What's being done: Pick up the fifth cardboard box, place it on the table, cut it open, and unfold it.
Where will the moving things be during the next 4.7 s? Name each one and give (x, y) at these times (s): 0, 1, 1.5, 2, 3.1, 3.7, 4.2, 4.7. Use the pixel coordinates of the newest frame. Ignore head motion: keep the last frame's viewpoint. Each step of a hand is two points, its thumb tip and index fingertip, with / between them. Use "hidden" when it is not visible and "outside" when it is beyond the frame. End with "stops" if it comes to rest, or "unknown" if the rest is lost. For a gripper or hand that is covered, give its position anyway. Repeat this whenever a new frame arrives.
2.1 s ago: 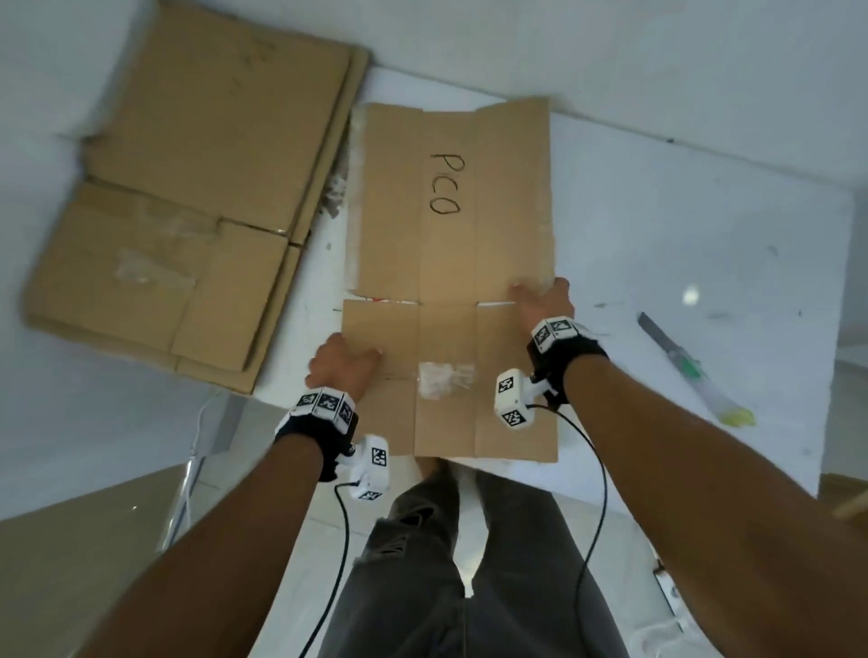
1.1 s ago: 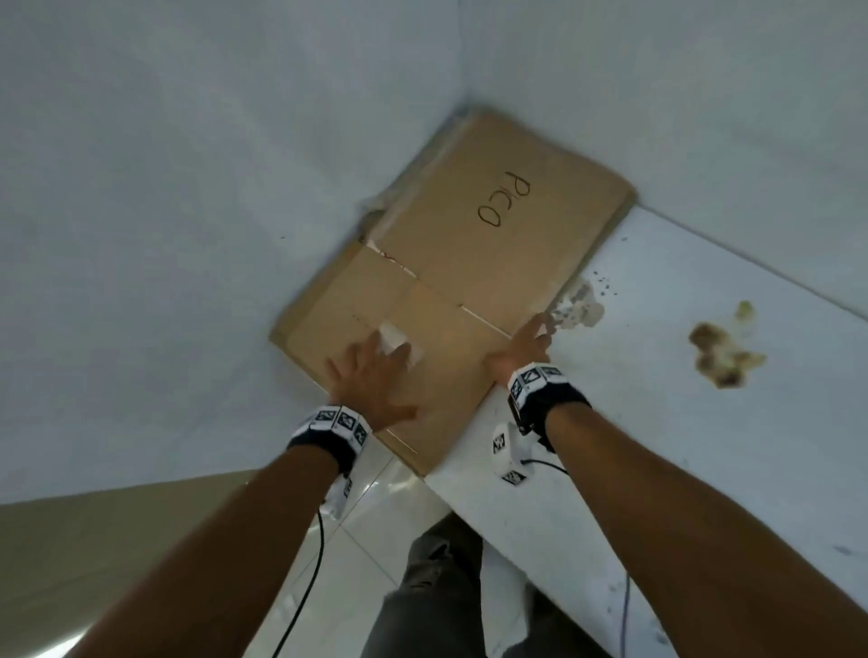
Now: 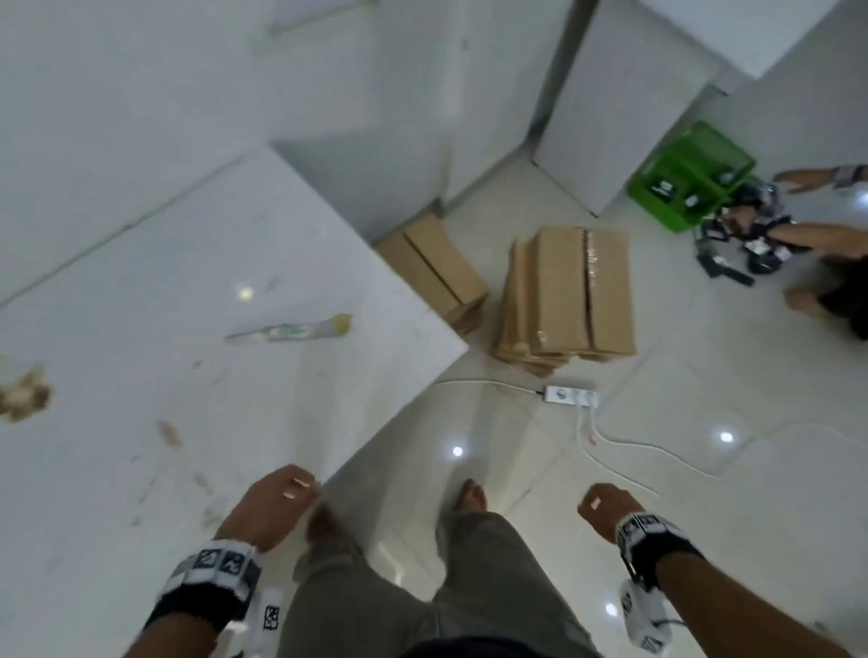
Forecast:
cardboard box with yellow printed interior: (580, 292) (598, 273) (690, 199) (610, 101) (79, 461) (80, 454) (29, 497) (17, 506)
green and yellow utility knife: (289, 331) (289, 331) (289, 331) (289, 331) (289, 331) (229, 310) outside outside
left hand: (317, 493)/(312, 494) (566, 330)/(533, 323) (671, 228)/(602, 214) (643, 218)/(472, 151) (98, 506)/(17, 540) (41, 487)/outside (36, 538)/outside (26, 551)/outside
right hand: (576, 502)/(585, 496) (626, 331)/(637, 324) (719, 198)/(712, 184) outside (162, 408)/(157, 368) (242, 310)/(242, 305) outside outside

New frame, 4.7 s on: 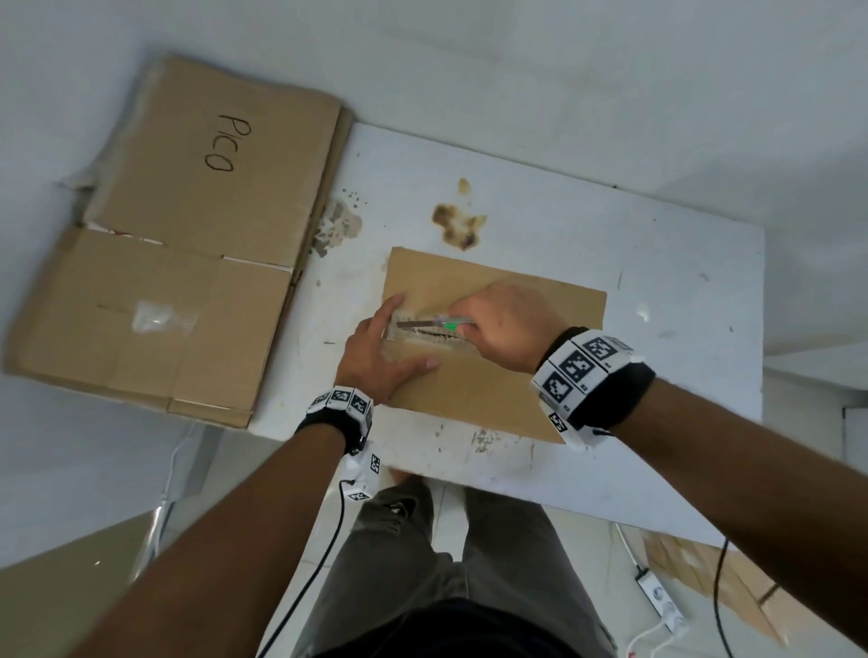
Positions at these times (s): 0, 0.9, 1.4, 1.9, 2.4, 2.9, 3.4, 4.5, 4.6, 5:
cardboard box with yellow printed interior: (488, 346) (488, 344) (497, 346) (501, 349) (507, 345) (497, 345) (502, 346) (501, 338) (494, 353) (482, 356)
green and yellow utility knife: (452, 326) (520, 343) (539, 357) (619, 370) (611, 418) (630, 373) (620, 388) (646, 347) (622, 327) (506, 283)
left hand: (439, 360)/(401, 294) (437, 358)/(402, 293) (524, 386)/(511, 354) (547, 385)/(506, 355) (549, 353)/(506, 352) (548, 356)/(531, 316) (556, 349)/(531, 309) (529, 334)/(525, 296) (496, 348)/(473, 310) (503, 372)/(404, 383)
right hand: (459, 322)/(454, 324) (538, 334)/(530, 337) (581, 354)/(568, 358) (659, 370)/(655, 380) (653, 419)/(636, 408) (677, 380)/(665, 371) (669, 392)/(653, 383) (698, 351)/(703, 360) (678, 328)/(687, 341) (542, 297)/(548, 296)

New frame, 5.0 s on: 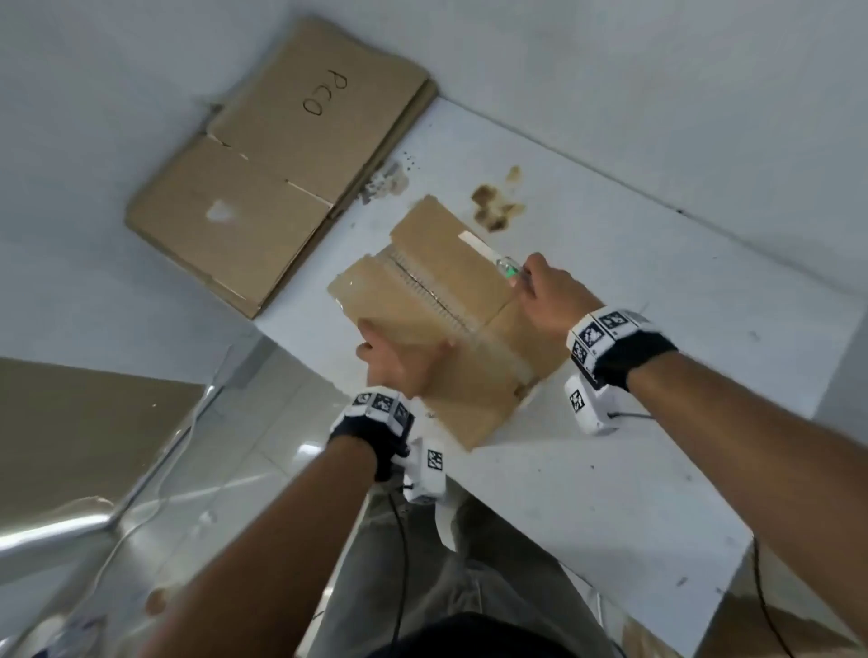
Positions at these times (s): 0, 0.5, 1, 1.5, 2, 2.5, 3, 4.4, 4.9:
cardboard box with yellow printed interior: (445, 319) (476, 349) (454, 353) (406, 304) (408, 307) (406, 307) (421, 281) (422, 290) (420, 313)
green and yellow utility knife: (506, 267) (574, 339) (650, 242) (521, 367) (538, 346) (562, 363) (585, 347) (545, 348) (560, 316)
left hand: (454, 337)/(370, 319) (466, 358)/(442, 255) (434, 357)/(434, 265) (425, 305)/(443, 274) (446, 302)/(441, 273) (440, 308)/(445, 278) (452, 266)/(432, 282) (455, 281)/(446, 290) (483, 351)/(463, 337)
right hand: (515, 278)/(527, 283) (564, 350)/(580, 338) (642, 250)/(669, 250) (530, 355)/(516, 370) (543, 333)/(535, 361) (567, 356)/(576, 386) (564, 355)/(577, 346) (524, 350)/(533, 336) (543, 324)/(555, 316)

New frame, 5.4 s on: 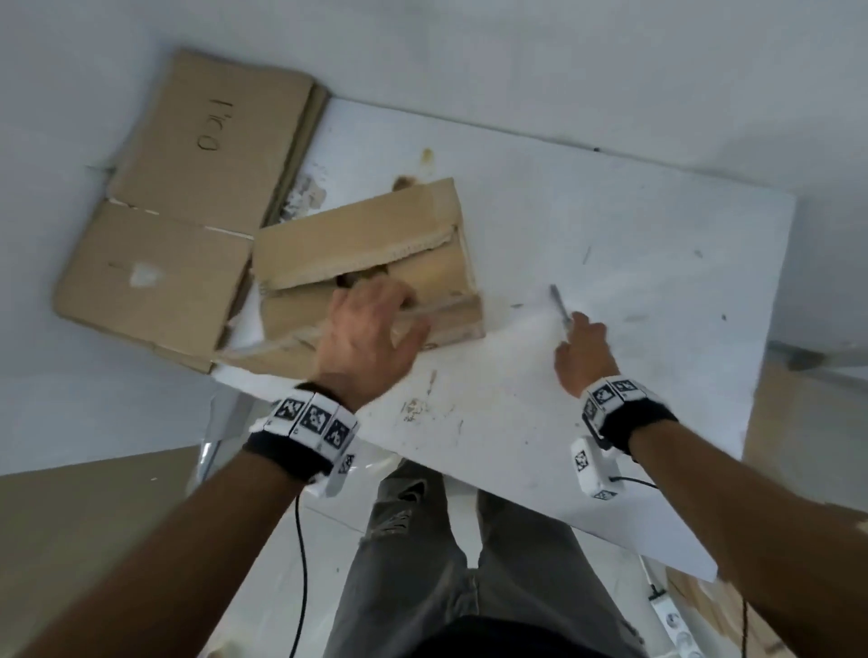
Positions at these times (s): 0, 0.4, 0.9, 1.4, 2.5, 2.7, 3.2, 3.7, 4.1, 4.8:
cardboard box with yellow printed interior: (364, 278) (371, 312) (410, 213) (334, 151) (215, 156) (261, 180) (271, 185) (317, 167) (360, 250) (393, 290)
green and yellow utility knife: (566, 317) (550, 328) stops
left hand: (426, 311)/(408, 311) (376, 438)/(345, 361) (390, 266)/(371, 253) (361, 195)/(347, 180) (258, 218)/(283, 262) (313, 245)/(320, 267) (288, 250)/(253, 185) (316, 201)/(279, 149) (352, 231)/(354, 238) (392, 408)/(378, 330)
right hand: (565, 347)/(574, 322) (513, 362)/(525, 349) (427, 306)/(466, 253) (412, 197)/(415, 169) (276, 243)/(303, 178) (311, 264)/(347, 200) (375, 185)/(384, 163) (412, 112)/(433, 69) (419, 286)/(425, 291) (405, 393)/(438, 316)

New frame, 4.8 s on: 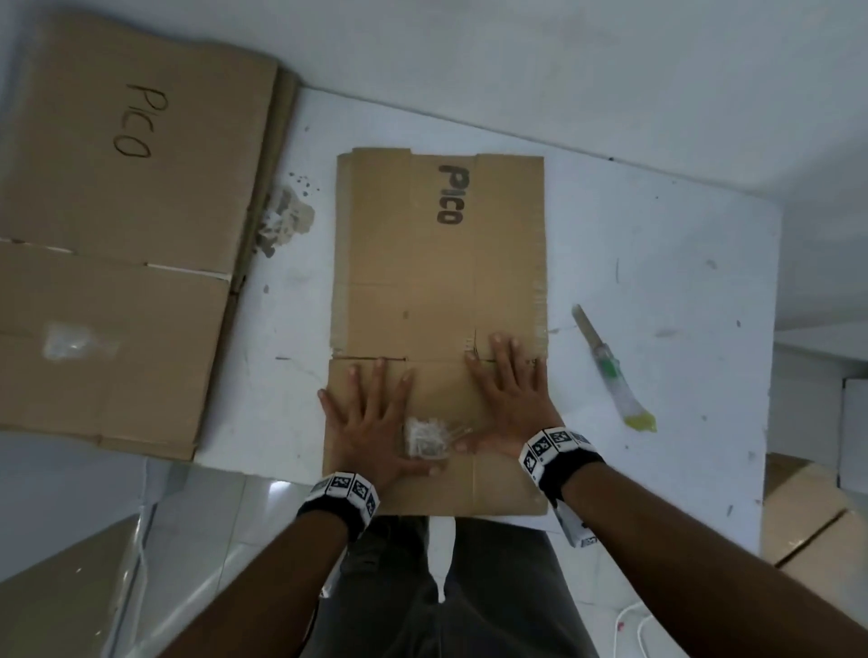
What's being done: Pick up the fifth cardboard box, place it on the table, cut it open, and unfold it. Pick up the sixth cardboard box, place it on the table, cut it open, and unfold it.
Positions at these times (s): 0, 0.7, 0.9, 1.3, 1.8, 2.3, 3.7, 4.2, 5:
cardboard box with yellow printed interior: (441, 336) (438, 330) (438, 328) (441, 323) (410, 316) (119, 240) stops
plain taped cardboard box: (811, 522) (811, 522) (811, 522) (811, 522) (811, 522) (811, 522) (811, 522) (811, 522) (828, 559)
left hand: (445, 468)/(404, 374) (433, 248)/(400, 189) (435, 247)/(402, 186) (373, 328)/(317, 309) (300, 297)/(289, 264) (172, 366)/(82, 314) (395, 501)/(376, 489) (454, 572)/(432, 566) (761, 570)/(732, 528)
right hand: (456, 447)/(475, 352) (463, 238)/(492, 185) (463, 236)/(492, 182) (504, 322)/(546, 291) (492, 305)/(497, 301) (212, 278)/(243, 200) (528, 502)/(541, 505) outside (782, 614)/(791, 625)

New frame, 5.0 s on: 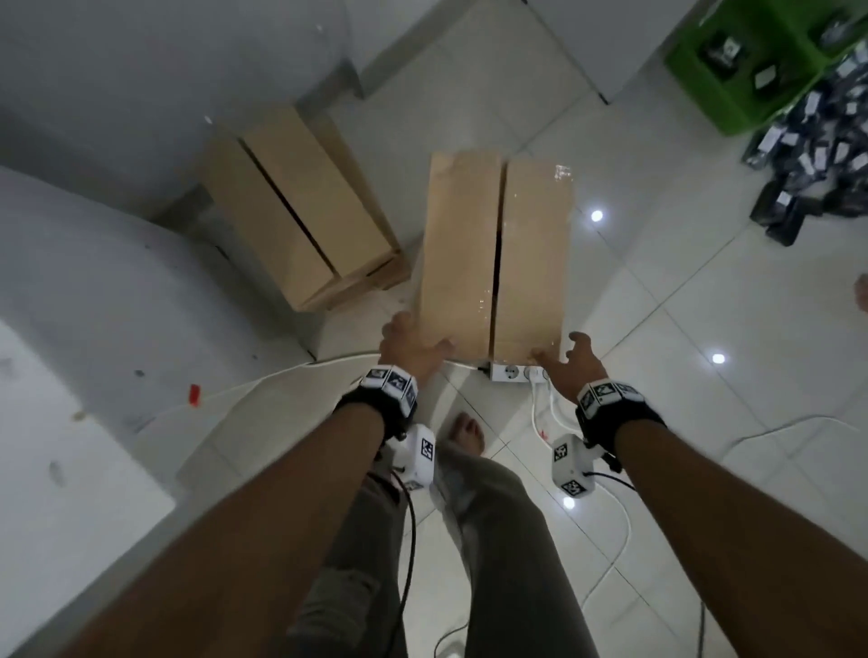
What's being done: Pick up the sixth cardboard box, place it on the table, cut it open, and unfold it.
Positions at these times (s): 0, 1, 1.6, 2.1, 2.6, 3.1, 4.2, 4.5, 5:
plain taped cardboard box: (495, 258) hidden hidden outside outside outside outside outside outside

